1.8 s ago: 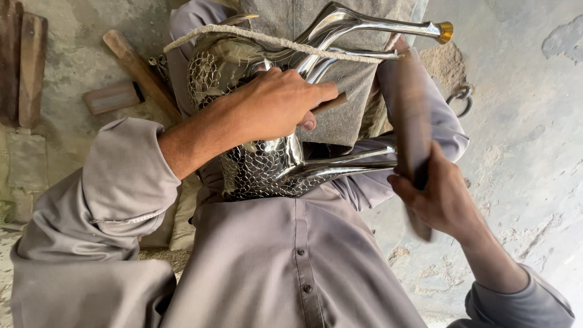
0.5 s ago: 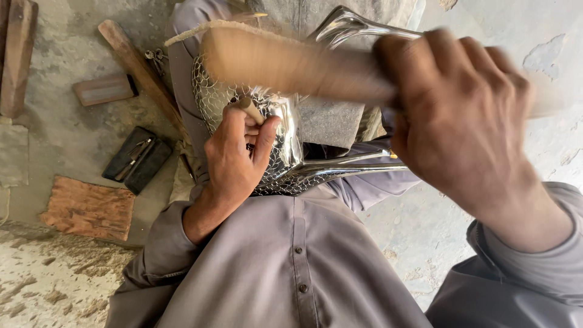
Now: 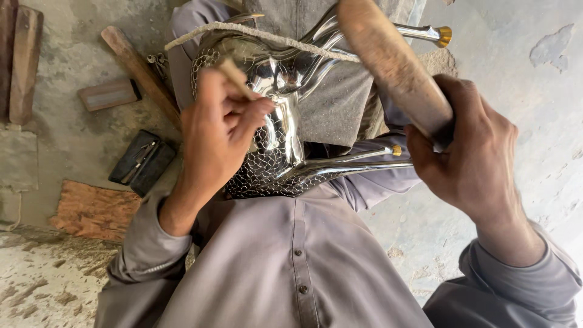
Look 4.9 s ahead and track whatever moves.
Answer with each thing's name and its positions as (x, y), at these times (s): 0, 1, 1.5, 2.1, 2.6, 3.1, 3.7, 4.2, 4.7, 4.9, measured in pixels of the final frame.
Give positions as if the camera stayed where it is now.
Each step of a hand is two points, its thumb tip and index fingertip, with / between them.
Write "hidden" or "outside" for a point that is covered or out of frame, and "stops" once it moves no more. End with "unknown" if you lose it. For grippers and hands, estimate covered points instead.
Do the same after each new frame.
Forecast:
flat wooden beating stick: (414, 89) (402, 130) (389, 163) (406, 146) (400, 136) (396, 69) (383, 41) (415, 93) (365, 175) (378, 162)
small metal chisel: (242, 85) (316, 90) (325, 111) (318, 90) (320, 92) (293, 70) (258, 91) (309, 85) (322, 120) (325, 122)
left hand: (263, 96)/(245, 88) (317, 108)/(312, 89) (318, 122)/(323, 105) (312, 105)/(312, 83) (319, 96)/(315, 86) (293, 87)/(284, 77) (280, 99)/(256, 92) (309, 103)/(299, 87) (312, 130)/(312, 114) (316, 122)/(319, 113)
right hand: (414, 126)/(437, 81) (405, 168)/(415, 139) (375, 192)/(392, 176) (393, 177)/(412, 160) (388, 172)/(404, 152) (403, 86)/(413, 50) (409, 55)/(406, 14) (415, 131)/(421, 95) (363, 199)/(376, 175) (365, 192)/(387, 158)

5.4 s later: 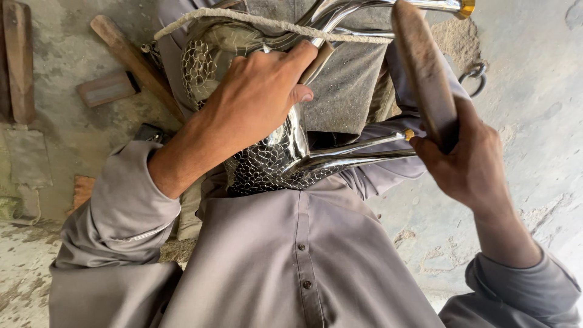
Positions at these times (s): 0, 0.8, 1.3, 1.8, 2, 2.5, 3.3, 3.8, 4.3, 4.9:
flat wooden beating stick: (435, 102) (391, 16) (388, 51) (410, 29) (429, 55) (411, 146) (439, 72) (407, 47) (399, 75) (418, 64)
small metal chisel: (312, 70) (266, 69) (256, 111) (284, 67) (309, 68) (338, 102) (283, 66) (259, 90) (274, 86) (290, 81)
left hand: (311, 90)/(310, 50) (288, 84)/(265, 79) (275, 104)/(251, 104) (298, 86)/(279, 75) (313, 90)/(300, 71) (330, 108)/(335, 88) (298, 93)/(280, 59) (280, 97)/(257, 97) (267, 115)/(246, 107) (296, 107)/(282, 85)
right hand: (417, 138)/(440, 113) (424, 24)/outside (416, 54)/(370, 3) (441, 53)/outside (439, 88)/(443, 45) (391, 176)/(412, 142) (414, 113)/(436, 94) (410, 43)/(389, 9) (383, 60)/(363, 33) (417, 97)/(426, 60)

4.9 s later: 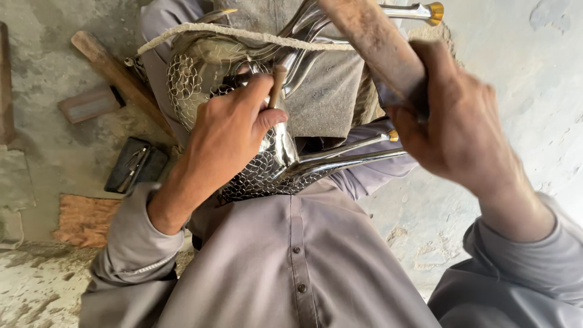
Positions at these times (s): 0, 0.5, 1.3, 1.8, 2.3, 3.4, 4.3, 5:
flat wooden beating stick: (396, 68) (366, 171) (410, 113) (381, 104) (396, 93) (354, 193) (359, 184) (385, 139)
small metal chisel: (276, 89) (311, 128) (226, 130) (248, 119) (270, 108) (310, 159) (313, 148) (261, 101)
left hand: (283, 114)/(268, 93) (291, 130)/(302, 125) (254, 134)/(232, 132) (251, 141)/(223, 140) (283, 126)/(265, 107) (300, 156)/(300, 148) (296, 157)/(304, 142) (275, 121)/(262, 99)
right hand: (398, 100)/(404, 64) (363, 195)/(381, 167) (365, 151)/(398, 137) (341, 82)/(339, 65) (407, 95)/(401, 68) (347, 210)/(363, 200) (350, 207)/(364, 188) (372, 169)/(390, 151)

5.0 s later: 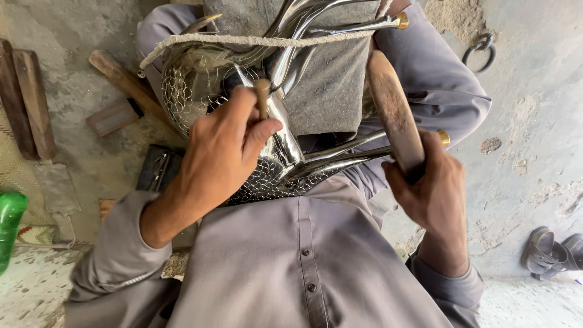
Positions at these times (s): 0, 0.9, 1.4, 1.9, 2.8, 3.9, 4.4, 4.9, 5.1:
flat wooden beating stick: (401, 129) (407, 105) (406, 138) (410, 152) (399, 125) (399, 137) (403, 129) (411, 111) (405, 113)
small metal chisel: (263, 103) (276, 121) (310, 118) (324, 116) (295, 105) (314, 117) (316, 109) (253, 130) (267, 126)
left hand: (279, 122)/(265, 100) (290, 132)/(276, 114) (301, 131)/(300, 114) (318, 135)/(322, 110) (298, 124)/(289, 105) (308, 123)/(309, 111) (317, 124)/(312, 107) (273, 136)/(257, 114) (286, 138)/(271, 124)
right hand: (388, 162)/(407, 142) (419, 111)/(414, 72) (404, 163)/(420, 136) (391, 185)/(410, 169) (407, 148)/(420, 117) (397, 166)/(414, 141) (391, 171)/(413, 152) (400, 152)/(428, 103) (409, 143)/(429, 90)

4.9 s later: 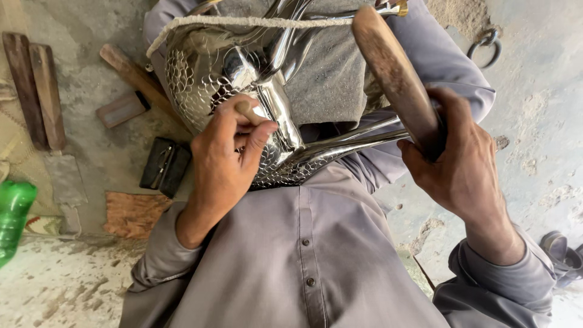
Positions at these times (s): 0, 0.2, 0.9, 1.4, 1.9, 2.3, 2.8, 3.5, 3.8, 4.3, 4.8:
flat wooden beating stick: (412, 100) (404, 99) (408, 109) (354, 103) (408, 165) (402, 163) (442, 105) (404, 89) (410, 135) (398, 157) (394, 142)
small metal chisel: (253, 117) (268, 115) (308, 106) (260, 132) (250, 131) (242, 131) (309, 108) (293, 115) hidden hidden hidden
left hand: (273, 122)/(257, 100) (286, 127)/(271, 112) (295, 112)/(300, 97) (279, 137)/(264, 130) (289, 164)/(271, 154) (266, 128)/(247, 127) (300, 120)/(303, 100) (298, 127)/(290, 105) (281, 147)/(266, 135) (279, 166)/(260, 152) (289, 172)/(287, 160)
right hand: (401, 142)/(429, 92) (410, 131)/(428, 74) (421, 130)/(424, 88) (396, 103)/(376, 66) (342, 165)/(318, 140) (418, 147)/(430, 110) (420, 156)/(444, 110) (424, 123)/(421, 77) (403, 118)/(379, 96) (366, 138)/(347, 109) (314, 151)/(327, 125)

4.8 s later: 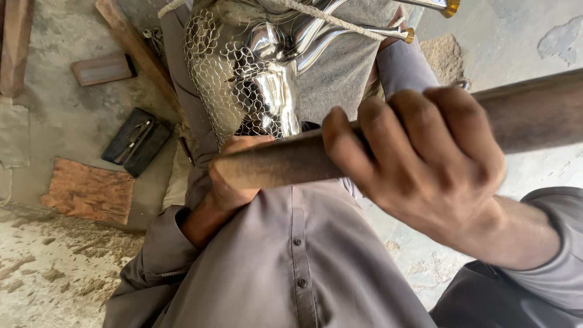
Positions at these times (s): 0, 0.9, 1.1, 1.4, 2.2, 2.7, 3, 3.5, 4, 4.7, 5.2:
flat wooden beating stick: (401, 137) (414, 101) (403, 100) (372, 134) (414, 111) (413, 103) (420, 132) (432, 96) (381, 118) (421, 124) (443, 86)
small metal chisel: hidden (286, 125) hidden hidden hidden (295, 122) (317, 121) (290, 120) (285, 120) (277, 120) (291, 100)
left hand: (277, 165)/(279, 153) (295, 135)/(287, 115) (290, 139)/(277, 122) (277, 163)/(270, 151) (289, 143)/(276, 128) (300, 132)/(294, 114) (304, 120)/(307, 115) (296, 137)/(290, 117) (271, 143)/(254, 125) (291, 136)/(279, 123) (302, 110)/(291, 86)
right hand: (322, 136)/(342, 111) (424, 107)/(412, 71) (407, 92)/(396, 74) (370, 106)/(380, 97) (404, 90)/(392, 86) (422, 129)/(443, 97) (436, 149)/(436, 116) (427, 127)/(445, 91) (412, 109)/(396, 84) (434, 131)/(428, 106) (436, 114)/(458, 72)

